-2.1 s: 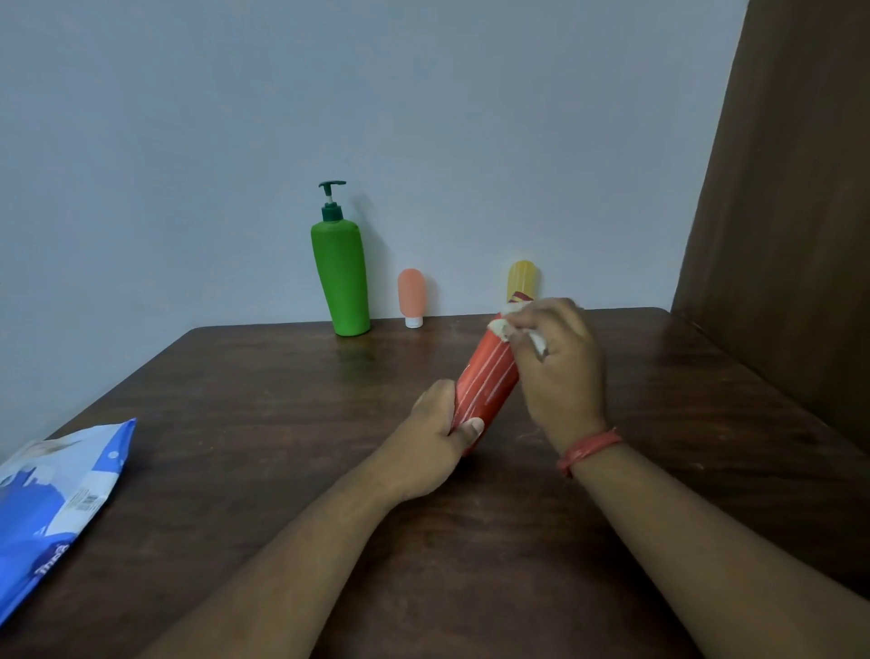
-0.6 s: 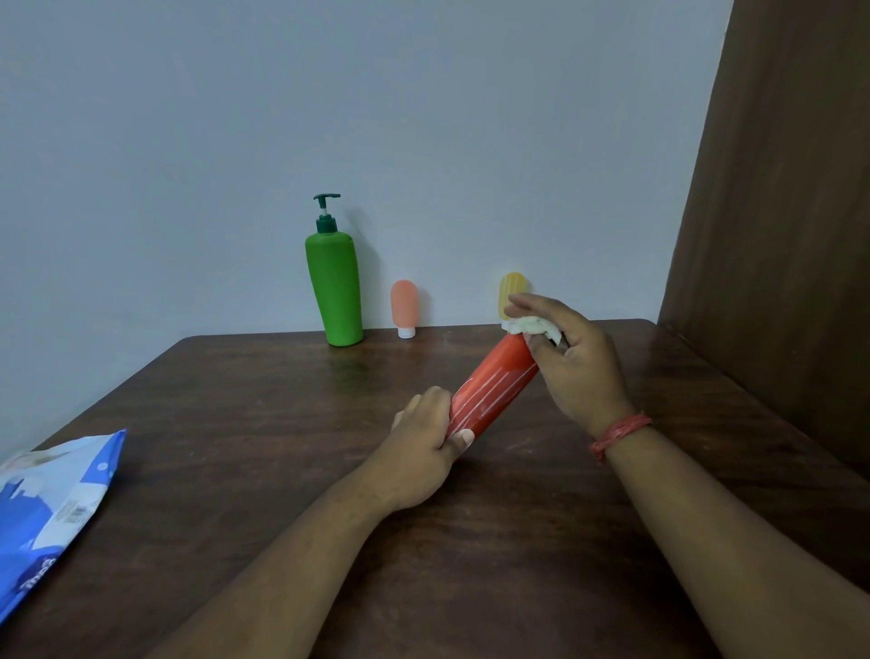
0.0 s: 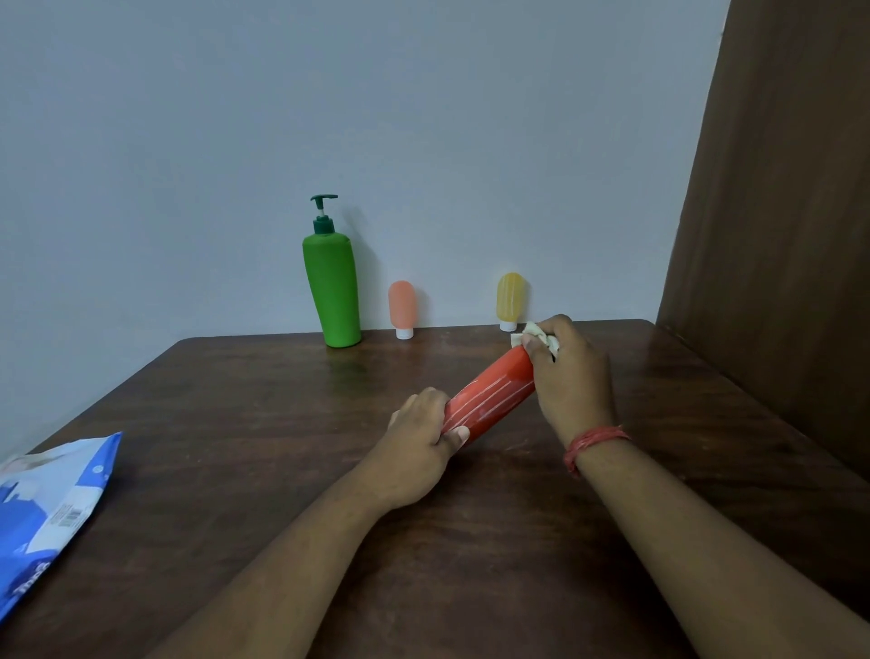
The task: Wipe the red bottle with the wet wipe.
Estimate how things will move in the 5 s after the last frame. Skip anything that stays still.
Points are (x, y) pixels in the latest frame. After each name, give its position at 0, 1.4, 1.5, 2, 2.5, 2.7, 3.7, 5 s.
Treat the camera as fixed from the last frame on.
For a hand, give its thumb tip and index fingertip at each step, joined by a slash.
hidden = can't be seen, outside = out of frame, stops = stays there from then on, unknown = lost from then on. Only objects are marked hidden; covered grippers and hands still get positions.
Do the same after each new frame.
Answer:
red bottle: (488, 395) (479, 386) (478, 385) (474, 388) (458, 371) (452, 370) (448, 367) (464, 379)
white wet wipe: (536, 337) (552, 340) (549, 342) (508, 332) (485, 342) (477, 350) (446, 371) (466, 360)
left hand: (467, 427)/(455, 410) (459, 423)/(449, 404) (459, 423)/(449, 403) (458, 419)/(450, 400) (448, 401)/(449, 391) (450, 397)/(448, 385) (441, 400)/(444, 384) (456, 408)/(448, 388)
right hand: (532, 329)/(535, 325) (524, 343)/(535, 336) (522, 343)/(530, 331) (516, 345)/(505, 317) (503, 357)/(488, 345) (491, 361)/(475, 346) (465, 384)/(450, 362) (490, 378)/(462, 346)

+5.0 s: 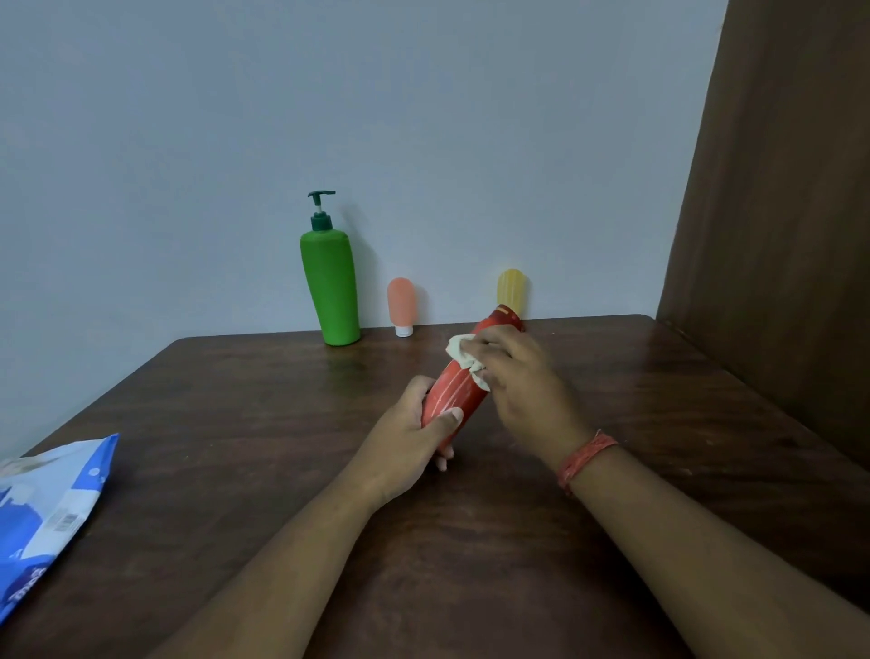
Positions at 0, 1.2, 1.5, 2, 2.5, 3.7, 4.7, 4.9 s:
red bottle: (466, 376) (466, 374) (468, 387) (466, 388) (466, 375) (460, 360) (473, 367) (445, 359)
white wet wipe: (468, 357) (446, 382) (505, 347) (505, 347) (482, 343) (486, 342) (511, 351) (470, 382)
left hand: (459, 406)/(450, 386) (451, 408)/(445, 389) (461, 412)/(450, 384) (458, 411)/(447, 384) (459, 402)/(447, 384) (447, 393)/(453, 384) (463, 405)/(464, 388) (444, 395)/(452, 383)
right hand: (492, 375)/(464, 343) (460, 394)/(446, 381) (518, 365)/(501, 342) (517, 368)/(498, 349) (497, 367)/(473, 340) (506, 357)/(485, 328) (515, 328)/(519, 324) (469, 367)/(472, 360)

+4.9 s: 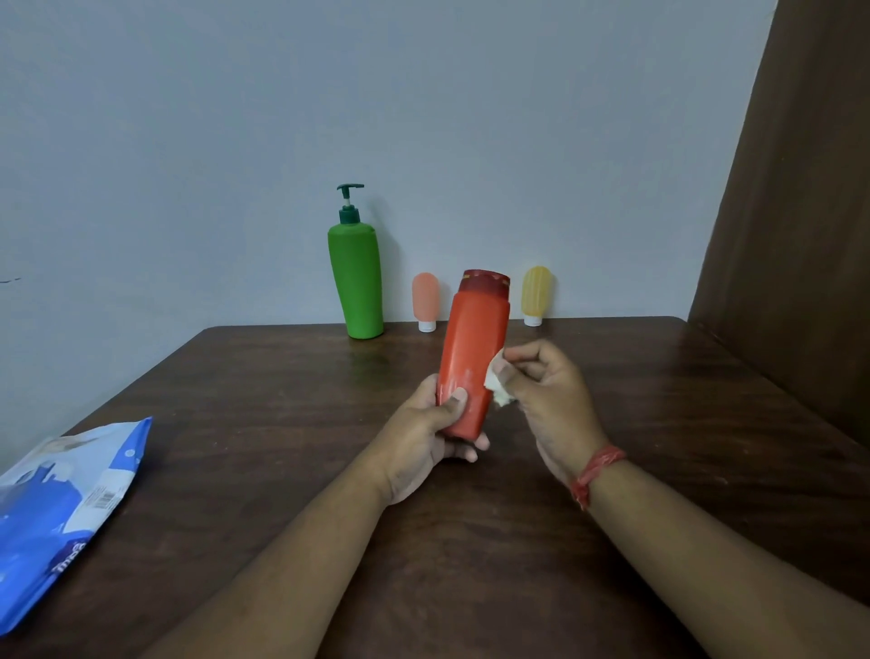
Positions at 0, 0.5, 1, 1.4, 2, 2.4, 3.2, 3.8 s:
white wet wipe: (498, 379) (507, 366) (498, 373) (489, 390) (499, 382) (519, 354) (495, 353) (467, 374)
left hand: (472, 391)/(479, 379) (480, 394)/(483, 381) (471, 385)/(475, 366) (464, 383)/(472, 370) (477, 389)/(480, 373) (489, 397)/(484, 378) (480, 392)/(479, 383) (427, 361)/(459, 370)
right hand: (497, 364)/(500, 357) (505, 352)/(511, 348) (486, 363)/(494, 357) (478, 369)/(491, 372) (494, 359)/(506, 361) (517, 352)/(506, 342) (504, 369)/(490, 358) (476, 382)/(467, 379)

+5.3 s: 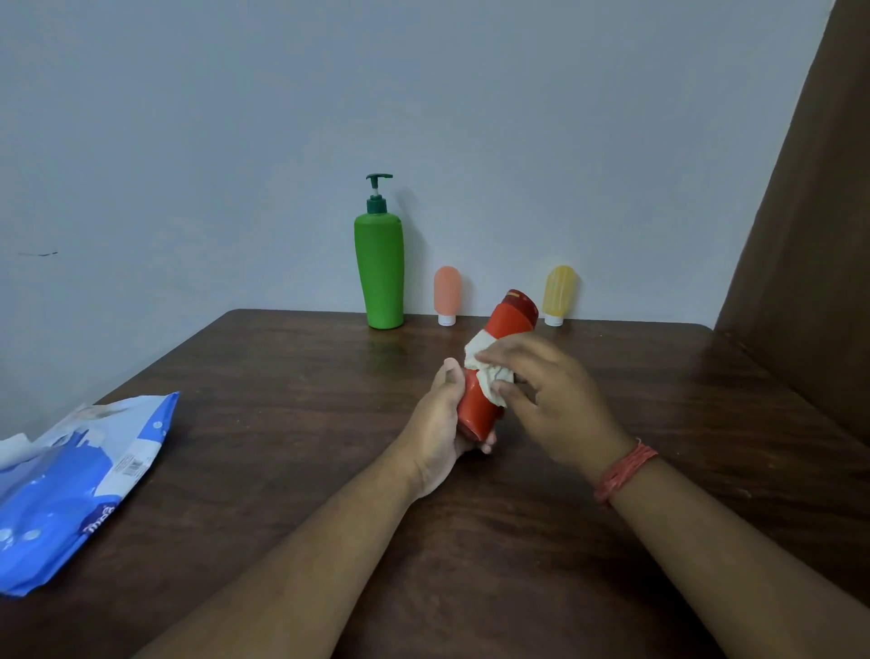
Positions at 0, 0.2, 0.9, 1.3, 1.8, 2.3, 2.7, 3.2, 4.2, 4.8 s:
red bottle: (495, 367) (510, 370) (428, 349) (419, 347) (425, 348) (414, 352) (420, 348) (432, 348) (485, 374) (505, 387)
white wet wipe: (487, 365) (509, 357) (457, 414) (456, 412) (463, 407) (459, 409) (458, 410) (451, 418) (495, 356) (545, 316)
left hand: (459, 356)/(487, 365) (484, 363)/(493, 377) (412, 343)/(474, 364) (422, 337)/(448, 362) (438, 344)/(450, 359) (414, 339)/(454, 357) (420, 342)/(465, 360) (404, 342)/(460, 362) (454, 354)/(497, 378) unknown
right hand: (500, 381)/(479, 354) (515, 366)/(496, 339) (477, 439)/(450, 430) (473, 425)/(448, 415) (479, 413)/(455, 406) (478, 418)/(451, 413) (472, 422)/(450, 413) (470, 431)/(443, 418) (511, 367)/(495, 351) (562, 332)/(540, 309)

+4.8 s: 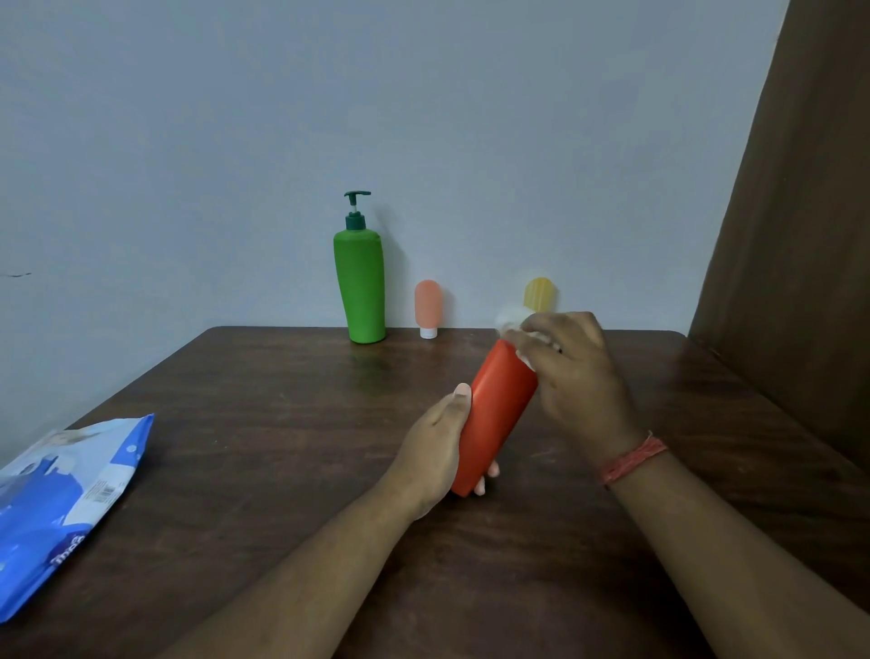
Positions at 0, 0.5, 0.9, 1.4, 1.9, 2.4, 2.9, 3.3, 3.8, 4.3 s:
red bottle: (482, 399) (498, 410) (492, 408) (489, 398) (452, 379) (419, 370) (395, 360) (419, 367) (396, 373) (405, 361)
white wet wipe: (518, 329) (543, 337) (519, 326) (537, 305) (489, 379) (447, 402) (441, 431) (457, 413) (434, 421) (423, 403)
right hand: (535, 344)/(513, 323) (548, 332)/(525, 315) (536, 331)/(523, 308) (541, 337)/(542, 309) (491, 367)/(479, 363) (450, 402)/(446, 400) (438, 419)/(437, 419) (451, 397)/(447, 402) (436, 412)/(427, 411) (439, 422)/(421, 404)

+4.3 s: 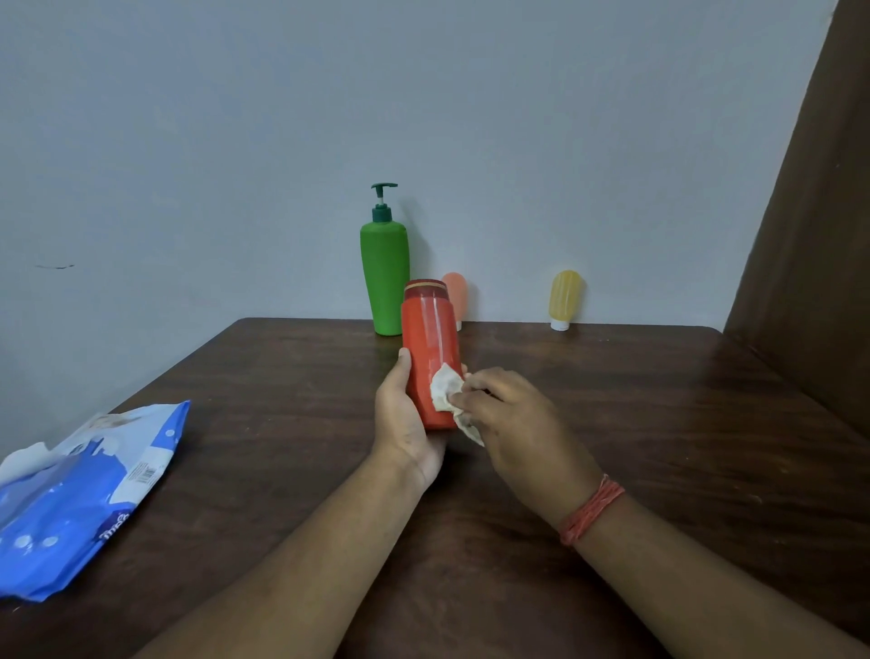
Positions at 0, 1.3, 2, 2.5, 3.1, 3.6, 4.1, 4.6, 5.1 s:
red bottle: (432, 353) (496, 389) (502, 391) (506, 393) (510, 398) (521, 400) (516, 397) (491, 384) (503, 384)
white wet wipe: (451, 395) (514, 358) (533, 361) (549, 357) (540, 358) (563, 351) (561, 356) (499, 365) (550, 355)
left hand: (410, 349)/(459, 360) (480, 377)/(492, 392) (486, 379)/(497, 391) (487, 381)/(496, 392) (499, 382)/(510, 398) (523, 378)/(525, 389) (503, 384)/(508, 396) (478, 372)/(491, 383) (488, 375)/(500, 382)
right hand: (467, 414)/(450, 396) (532, 369)/(516, 341) (543, 369)/(535, 353) (554, 356)/(551, 342) (553, 365)/(545, 351) (573, 345)/(569, 325) (571, 355)/(565, 341) (511, 377)/(504, 359) (556, 366)/(546, 346)

